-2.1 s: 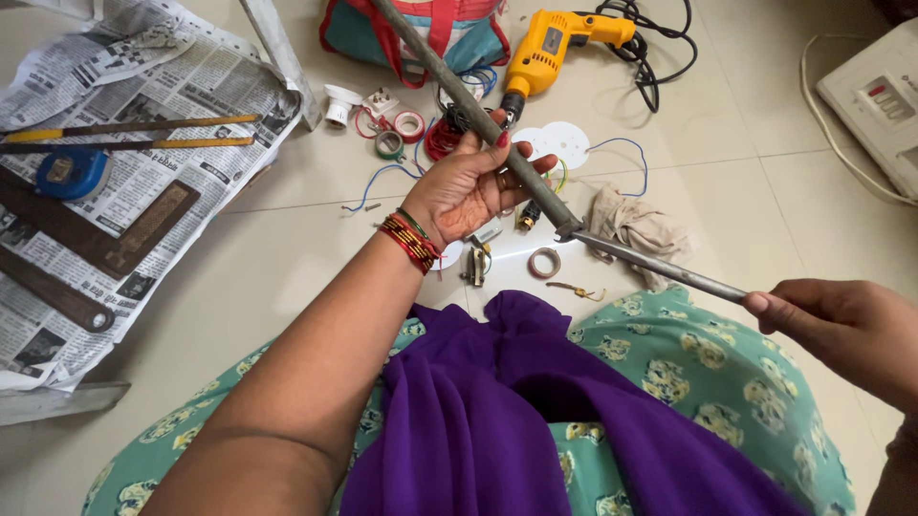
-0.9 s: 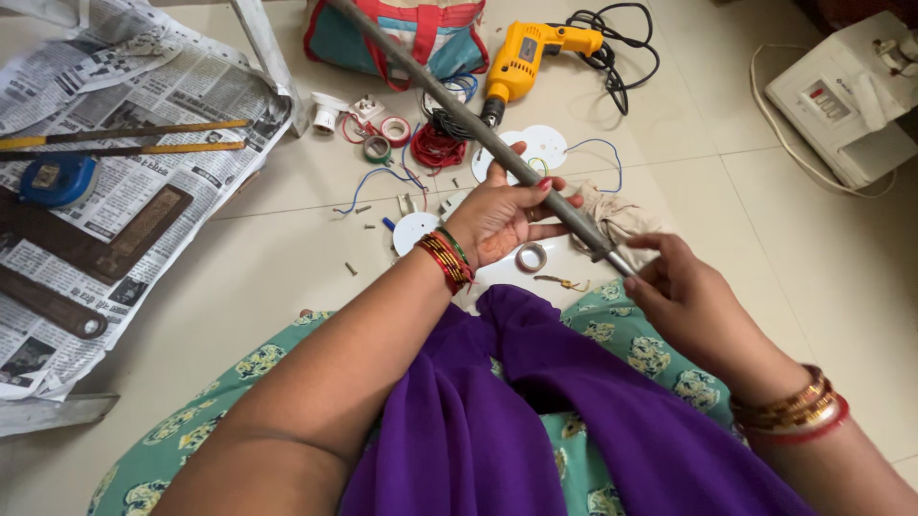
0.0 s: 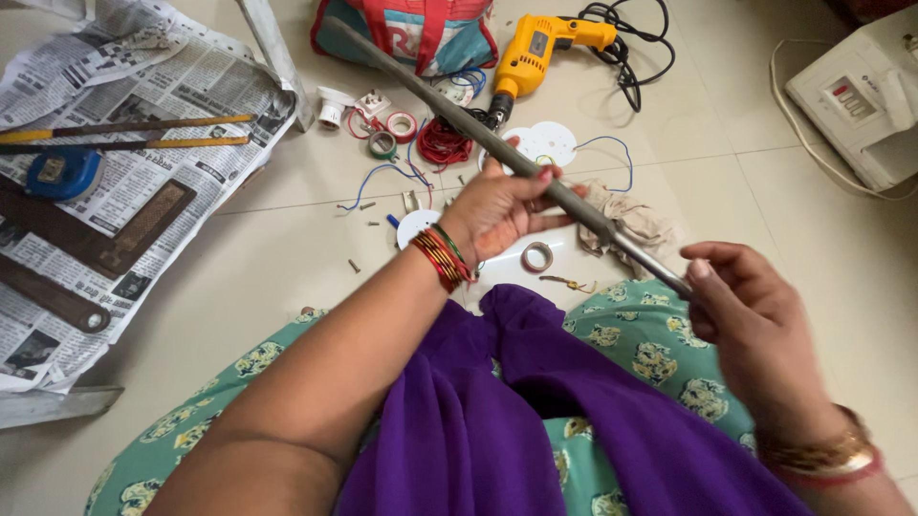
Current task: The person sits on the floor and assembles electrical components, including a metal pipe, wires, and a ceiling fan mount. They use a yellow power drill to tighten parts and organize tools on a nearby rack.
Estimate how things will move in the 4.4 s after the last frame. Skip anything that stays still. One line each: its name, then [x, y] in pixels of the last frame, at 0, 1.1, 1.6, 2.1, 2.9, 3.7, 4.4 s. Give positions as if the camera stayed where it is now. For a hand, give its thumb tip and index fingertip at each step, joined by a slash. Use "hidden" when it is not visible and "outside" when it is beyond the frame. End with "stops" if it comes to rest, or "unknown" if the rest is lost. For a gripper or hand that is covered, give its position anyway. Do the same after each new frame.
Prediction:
grey metal pipe: [480, 133] [482, 128] [505, 151] [483, 157] [482, 172] [325, 169] [99, 129]
thin shiny steel rod: [653, 265] hidden [718, 286] [714, 262] [724, 226] [561, 100] outside
left hand: [544, 180]/[515, 137] [567, 222]/[551, 181] [493, 128]/[485, 124] [485, 138]/[484, 140] [479, 162]/[477, 160] [222, 176]/[257, 172] outside/[26, 153]
right hand: [699, 270]/[687, 255] [581, 284]/[588, 247] [718, 246]/[692, 239] [790, 204]/[712, 207] [763, 220]/[721, 203] [576, 103]/[550, 100] [207, 4]/[191, 5]

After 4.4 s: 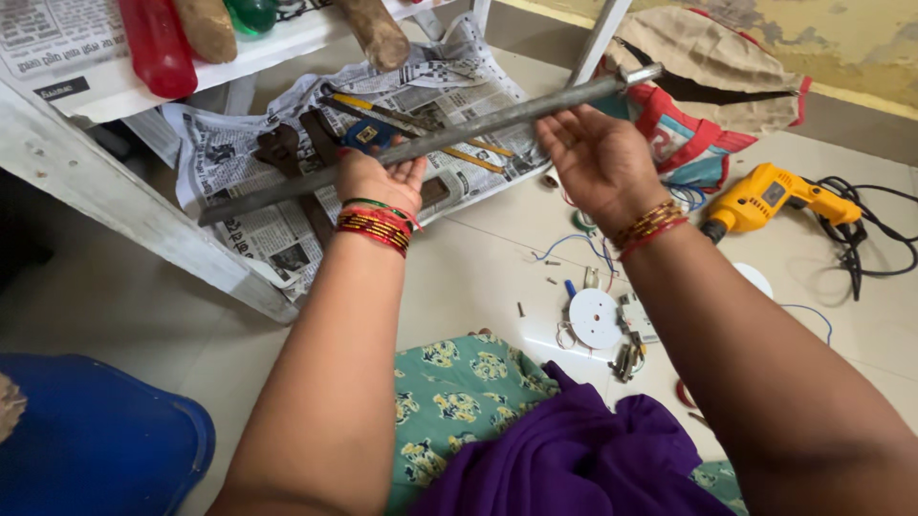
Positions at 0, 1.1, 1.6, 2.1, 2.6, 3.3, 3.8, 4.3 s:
grey metal pipe: [423, 146] [366, 151] [370, 161] [362, 159] [369, 167] [384, 186] stops
thin shiny steel rod: [644, 75] [537, 82] [534, 93] [513, 76] [522, 89] [526, 109] stops
white round plastic plate: [595, 318] [595, 318] [595, 318] [595, 318] [595, 318] [595, 318] [610, 344] [614, 332]
brown tape roll: [686, 393] [686, 393] [686, 393] [686, 393] [686, 393] [686, 393] [739, 426] [862, 400]
left hand: [348, 151]/[377, 145] [320, 156]/[346, 146] [332, 168]/[352, 165] [342, 174]/[362, 174] [349, 153]/[375, 162] [634, 219]/[627, 205] [607, 338]/[579, 311] [608, 343]/[574, 303]
right hand: [584, 107]/[565, 102] [472, 112]/[477, 114] [478, 118]/[481, 123] [494, 143]/[492, 133] [510, 175]/[505, 153] [797, 281]/[791, 242] [730, 422]/[757, 403] [720, 434]/[749, 400]

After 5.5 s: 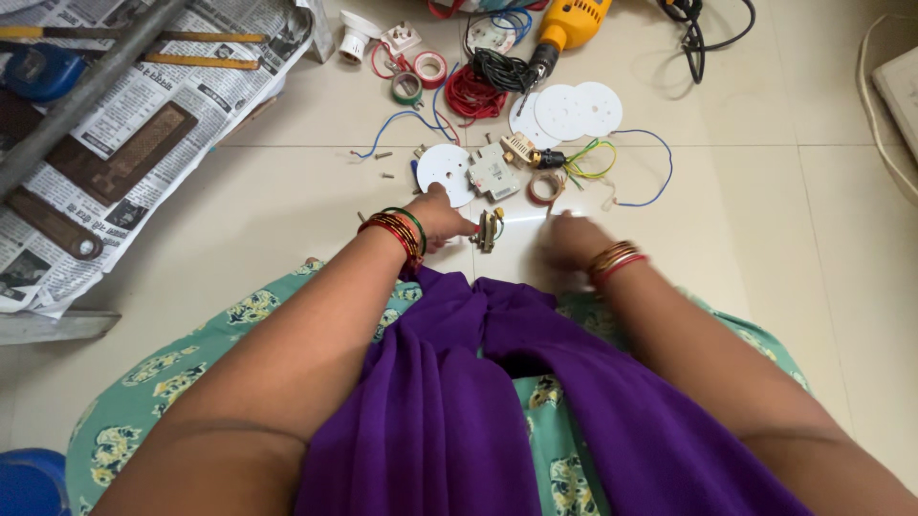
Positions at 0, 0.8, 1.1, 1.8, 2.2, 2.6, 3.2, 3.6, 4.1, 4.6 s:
beige cloth rag: [571, 222] [529, 155] [460, 215] [397, 156] [424, 137] [457, 113] [522, 66] [621, 174] [638, 147] [618, 138]
white round plastic plate: [446, 172] [473, 147] stops
small metal latch: [488, 231] [528, 167] stops
left hand: [476, 229]/[436, 201] [400, 147]/[378, 142] [392, 190]/[391, 205] [344, 97]/[345, 93] [348, 82]/[334, 74] [382, 99]/[369, 94] [456, 128]/[456, 114] [457, 126]/[463, 112] [453, 143]/[453, 120] [475, 202]/[448, 125]
right hand: [538, 246]/[552, 230] [539, 179]/[546, 146] [481, 254]/[453, 240] [368, 221]/[355, 219] [346, 159]/[353, 150] [400, 119]/[393, 85] [554, 109]/[550, 80] [644, 154]/[655, 133] [651, 136]/[665, 108] [631, 130]/[632, 97]

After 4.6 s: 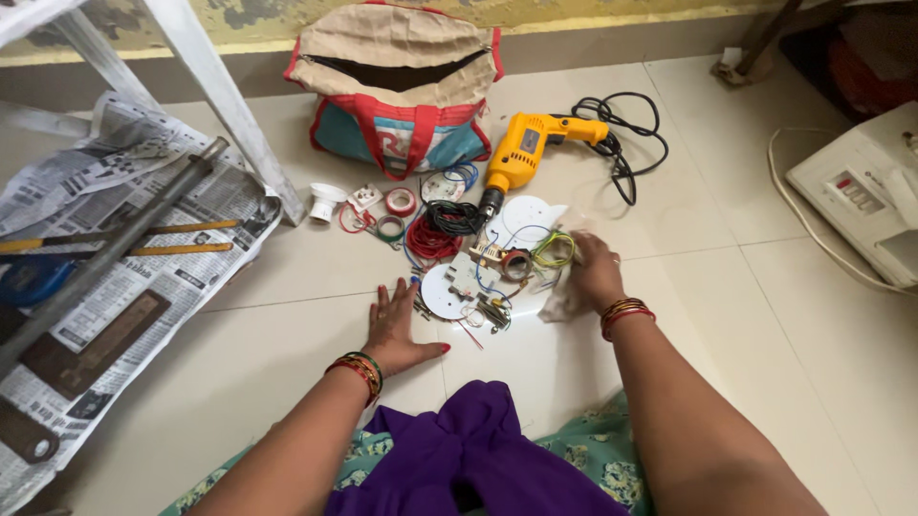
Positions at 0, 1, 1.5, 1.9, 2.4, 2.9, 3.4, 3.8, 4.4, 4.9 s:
yellow power drill: [521, 149] [520, 146] [527, 167] [534, 155] [578, 197] [440, 335] [456, 316] [482, 316] [510, 292] [421, 229]
beige cloth rag: [564, 284] [567, 258] stops
left hand: [444, 353]/[412, 282] [451, 319]/[429, 252] [447, 319]/[429, 262] [451, 318]/[429, 265] [470, 289]/[428, 234] [403, 302]/[406, 267] [350, 236]/[379, 234] [345, 284]/[364, 216] [463, 342]/[440, 312] [403, 301]/[398, 293]
right hand: [583, 263]/[576, 235] [495, 189]/[512, 182] [517, 217]/[521, 215] [533, 249]/[528, 224] [585, 351]/[579, 312] [547, 345]/[524, 325] [544, 312]/[538, 299] [579, 309]/[566, 290] [580, 272]/[598, 247] [575, 277]/[579, 275]

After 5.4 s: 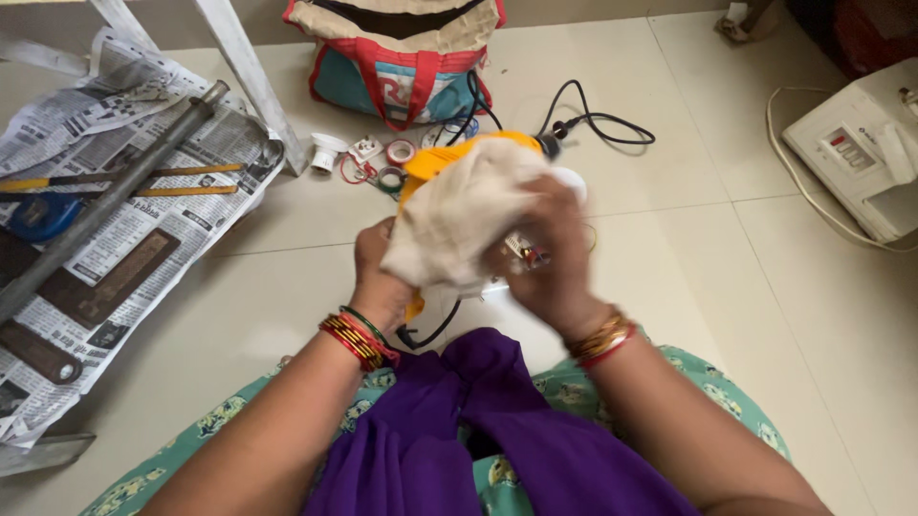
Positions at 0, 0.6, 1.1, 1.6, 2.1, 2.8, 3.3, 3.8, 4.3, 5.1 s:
yellow power drill: [438, 161] [472, 238] [438, 199] [445, 182] [437, 188] [446, 156] [501, 167] [505, 181] [527, 208] [514, 233]
beige cloth rag: [466, 208] [560, 154] [502, 179] [492, 195] [528, 163] [557, 222] [483, 256] stops
left hand: [440, 229]/[437, 228] [472, 277]/[454, 253] [454, 254]/[454, 250] [440, 256]/[444, 256] [429, 266]/[433, 255] [412, 254]/[424, 233] [435, 271]/[457, 248] [437, 273]/[458, 253] [465, 291]/[477, 267] [461, 316]/[487, 189]
right hand: [500, 246]/[518, 208] [487, 253]/[504, 208] [473, 262]/[487, 213] [482, 235]/[500, 188] [498, 239]/[501, 197] [553, 240]/[557, 199] [491, 253]/[485, 227] [576, 194]/[534, 163] [592, 212]/[541, 160] [579, 233]/[542, 179]

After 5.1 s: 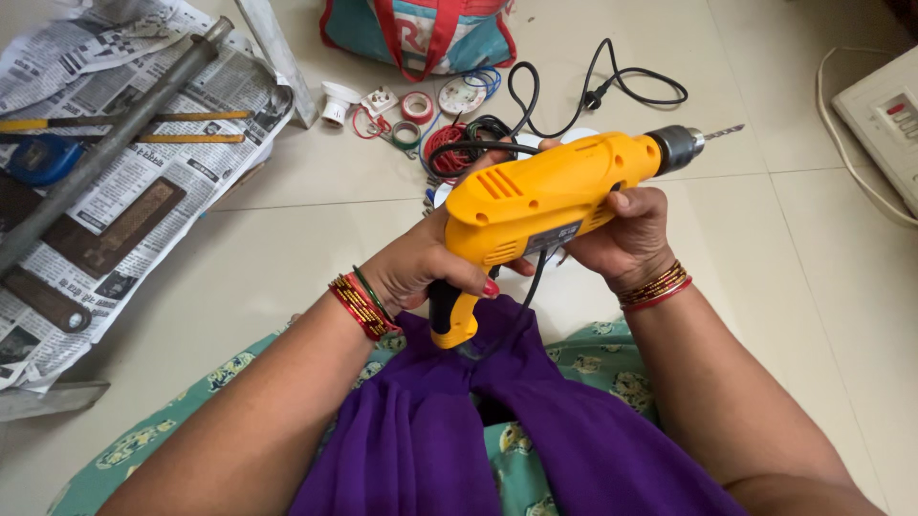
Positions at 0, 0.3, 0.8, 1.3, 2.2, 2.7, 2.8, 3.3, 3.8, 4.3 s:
yellow power drill: [542, 198] [546, 185] [561, 174] [593, 145] [622, 122] [569, 147] [565, 150] [542, 164] [491, 74] [437, 39]
left hand: [481, 286]/[514, 147] [499, 249]/[492, 138] [392, 109]/[421, 116] [459, 174]/[487, 180] [477, 211]/[440, 233] [495, 215]/[457, 170] [489, 220]/[451, 169] [496, 240]/[491, 225] [459, 177]/[457, 170] [424, 155]/[418, 143]
right hand: [615, 200]/[575, 139] [614, 179]/[568, 140] [630, 154]/[591, 130] [669, 138]/[621, 111] [710, 129]/[677, 89] [660, 141]/[616, 109] [650, 142]/[607, 107] [632, 146]/[590, 115] [499, 267]/[453, 235] [595, 204]/[602, 202]

